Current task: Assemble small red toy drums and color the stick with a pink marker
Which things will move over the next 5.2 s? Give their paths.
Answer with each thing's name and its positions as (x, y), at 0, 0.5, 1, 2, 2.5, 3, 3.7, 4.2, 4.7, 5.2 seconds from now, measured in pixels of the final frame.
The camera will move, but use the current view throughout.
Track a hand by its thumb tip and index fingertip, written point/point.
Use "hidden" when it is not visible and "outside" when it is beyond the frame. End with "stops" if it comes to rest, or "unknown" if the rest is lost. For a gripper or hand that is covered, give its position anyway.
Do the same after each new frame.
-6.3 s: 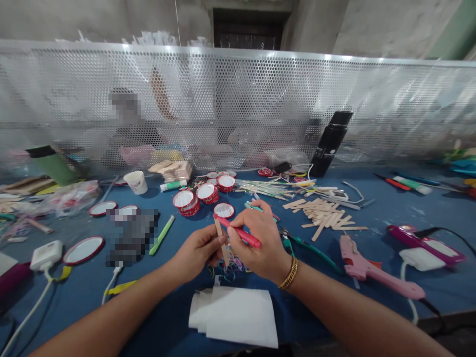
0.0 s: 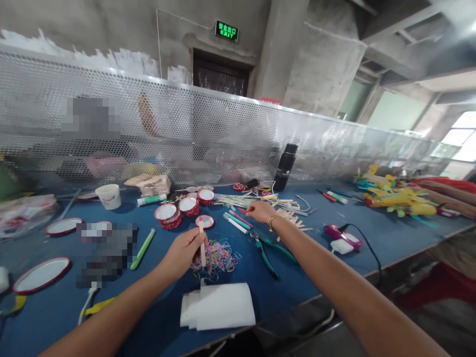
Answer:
purple-pink marker: (239, 216) (239, 216) (239, 216) (236, 215) (236, 202) (224, 226) (231, 231) (229, 241) stops
left hand: (209, 232)/(204, 248) (209, 234)/(205, 250) (210, 236)/(206, 252) (208, 230)/(205, 244) (201, 225)/(204, 234) (212, 233)/(210, 239) (219, 242)/(214, 260) (217, 237)/(213, 253) (215, 240)/(213, 257) (215, 236)/(211, 256)
right hand: (246, 214)/(248, 214) (242, 214)/(245, 211) (233, 208)/(237, 209) (234, 216)/(243, 216) (231, 205)/(227, 204) (212, 223)/(215, 220) (220, 226)/(219, 223) (221, 235)/(220, 234) (220, 235)/(220, 237) (221, 237)/(222, 238)

